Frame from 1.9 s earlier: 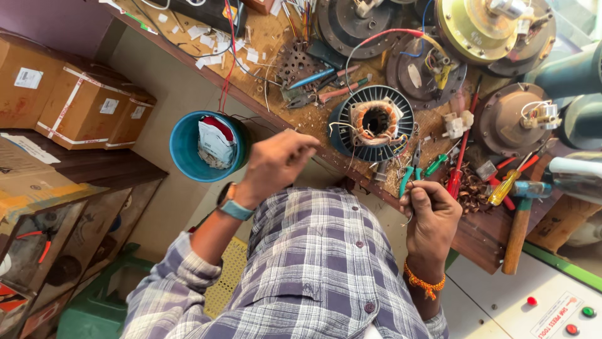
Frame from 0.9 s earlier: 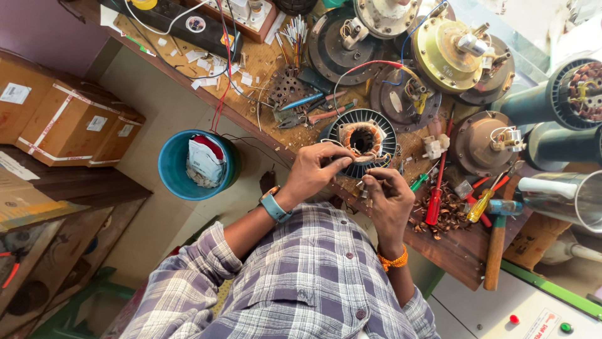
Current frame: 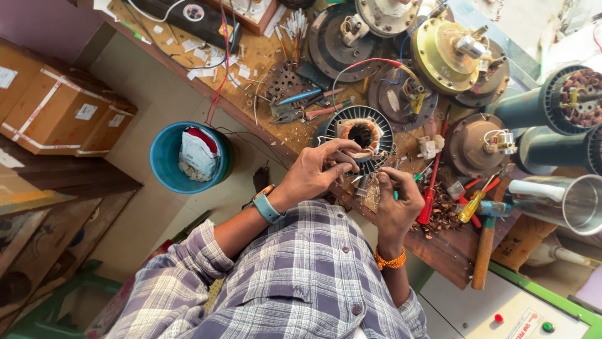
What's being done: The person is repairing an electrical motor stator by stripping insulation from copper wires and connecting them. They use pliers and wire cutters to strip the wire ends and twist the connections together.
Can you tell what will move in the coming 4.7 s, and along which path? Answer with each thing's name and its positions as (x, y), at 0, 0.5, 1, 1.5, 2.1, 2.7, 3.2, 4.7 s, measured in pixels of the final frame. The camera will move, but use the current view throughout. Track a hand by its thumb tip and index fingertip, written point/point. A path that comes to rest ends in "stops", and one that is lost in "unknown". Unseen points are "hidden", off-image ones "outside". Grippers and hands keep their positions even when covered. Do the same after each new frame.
thin copper wire piece: (371, 169) (346, 165) (345, 169) (341, 169) (339, 170) (343, 172) (343, 167) (351, 184)
left hand: (349, 166)/(358, 147) (331, 170)/(333, 162) (336, 171)/(338, 165) (333, 166)/(335, 168) (333, 165)/(333, 168) (338, 176)/(340, 175) (337, 165)/(336, 159) (341, 186)/(342, 176)
right hand: (380, 173)/(383, 169) (356, 174)/(359, 166) (348, 177)/(350, 169) (348, 175)/(348, 167) (345, 175)/(342, 170) (351, 169)/(351, 163) (350, 171)/(349, 166) (372, 177)/(365, 180)

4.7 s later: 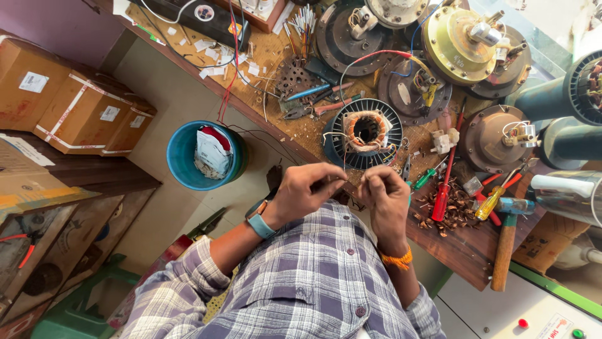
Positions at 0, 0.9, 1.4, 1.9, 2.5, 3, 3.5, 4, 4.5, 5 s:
motor stator with copper windings in finned housing: (365, 132) (365, 132) (365, 132) (365, 132) (365, 132) (365, 132) (365, 132) (365, 132) (367, 120) (369, 119)
thin copper wire piece: (352, 183) (347, 193) (322, 198) (319, 185) (316, 133) (330, 147) (368, 152) (378, 152) (377, 149) (371, 147)
left hand: (341, 185)/(342, 175) (334, 198)/(342, 194) (319, 207)/(320, 204) (314, 194)/(313, 191) (268, 107)/(269, 109) (303, 137)/(300, 132) (351, 146)/(351, 138) (362, 150)/(376, 141) (372, 154)/(374, 145) (366, 155)/(369, 145)
right hand: (373, 176)/(366, 178) (347, 191)/(355, 177) (323, 206)/(324, 195) (322, 189)/(327, 183) (368, 164)/(370, 148) (355, 162)/(375, 146) (383, 157)/(386, 154) (382, 157)/(387, 155) (382, 153)/(382, 151) (373, 151)/(372, 148)

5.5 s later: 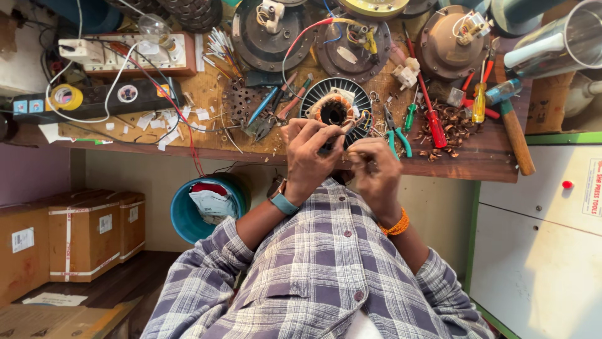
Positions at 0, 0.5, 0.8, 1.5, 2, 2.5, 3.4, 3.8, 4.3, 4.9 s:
thin copper wire piece: (346, 144) (343, 135) (350, 136) (349, 139) (350, 137) (353, 134) (349, 136) (348, 131) (345, 131) (342, 132)
left hand: (342, 137)/(340, 130) (342, 140)/(340, 132) (344, 144)/(345, 133) (346, 145)/(346, 136) (346, 143)/(346, 133) (347, 150)/(349, 135) (344, 141)/(344, 135) (342, 134)/(340, 130) (340, 133)/(335, 128) (338, 130)/(333, 126)
right hand: (351, 147)/(352, 146) (347, 143)/(348, 133) (354, 137)/(357, 134) (352, 142)/(355, 137) (353, 139)/(357, 126) (357, 137)/(350, 146) (366, 133)/(359, 136) (378, 128)/(359, 123) (357, 145)/(351, 123) (356, 147)/(348, 127)

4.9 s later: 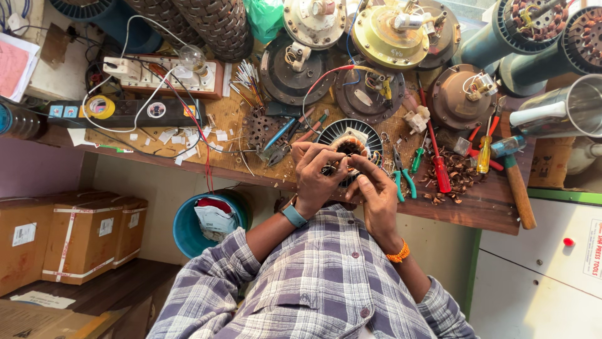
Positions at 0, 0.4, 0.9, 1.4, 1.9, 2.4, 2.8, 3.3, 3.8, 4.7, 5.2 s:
motor stator with copper windings in finned housing: (349, 150) (348, 148) (342, 146) (349, 152) (338, 154) (340, 152) (338, 147) stops
thin copper wire piece: (349, 163) (350, 162) (346, 162) (350, 165) (338, 156) (342, 161) (339, 161) (342, 158) (336, 154) stops
metal scissors: (388, 153) (388, 153) (388, 153) (392, 166) (395, 179) (345, 177) (345, 176) (350, 173) (344, 171) (355, 165) (355, 162)
left hand: (346, 160)/(341, 156) (347, 159)/(344, 155) (342, 163)/(340, 159) (347, 169)/(345, 161) (332, 158)/(335, 153) (335, 164)/(334, 158) (334, 165)/(334, 158) (337, 162)/(336, 155) (331, 157)/(335, 153) stops
right hand: (361, 178)/(355, 158) (367, 173)/(360, 161) (385, 168)/(385, 166) (368, 159)/(386, 137) (406, 172)/(397, 167) (349, 168)/(344, 164) (346, 169)/(343, 162) (351, 165)/(346, 159) (342, 167)/(344, 156) (349, 160)/(350, 153) (351, 160)/(351, 152)

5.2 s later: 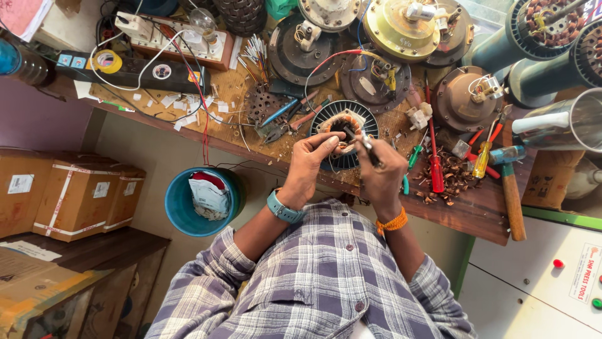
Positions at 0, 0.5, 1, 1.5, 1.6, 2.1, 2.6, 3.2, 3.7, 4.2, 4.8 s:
metal scissors: (365, 144) (361, 150) (366, 141) (401, 146) (398, 150) (393, 146) (384, 140) stops
left hand: (335, 141)/(343, 135) (334, 140)/(343, 136) (333, 140)/(342, 136) (336, 146)/(340, 135) (338, 146)/(340, 137) (340, 144)/(341, 145) (340, 146)/(339, 144) (342, 146)/(341, 141) stops
right hand: (359, 144)/(360, 137) (354, 148)/(355, 139) (358, 144)/(358, 134) (398, 147)/(397, 144) (391, 153)/(393, 151) (374, 150)/(379, 137) (349, 147)/(351, 142) (348, 149)/(351, 142) (357, 148)/(357, 150) (353, 147)/(347, 153) (351, 144)/(350, 150)

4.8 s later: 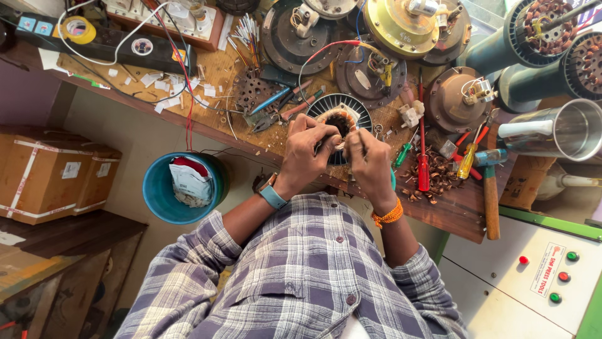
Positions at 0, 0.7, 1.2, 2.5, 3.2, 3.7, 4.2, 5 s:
motor stator with copper windings in finned housing: (338, 126) (338, 127) (337, 127) (348, 119) (342, 124) (338, 124) (335, 124) (340, 128)
metal scissors: (380, 133) (380, 133) (380, 133) (380, 133) (439, 147) (367, 165) (352, 154) (359, 150)
left hand: (338, 140)/(337, 132) (339, 140)/(337, 133) (338, 139)/(336, 134) (343, 156)/(343, 128) (340, 139)/(341, 133) (340, 139)/(339, 134) (339, 140)/(338, 135) (340, 145)/(338, 139)
right hand: (347, 135)/(346, 140) (348, 133)/(349, 146) (346, 137)/(350, 137) (391, 158)/(394, 137) (424, 167)/(418, 154) (364, 189)/(367, 158) (354, 187)/(353, 149) (358, 184)/(356, 146)

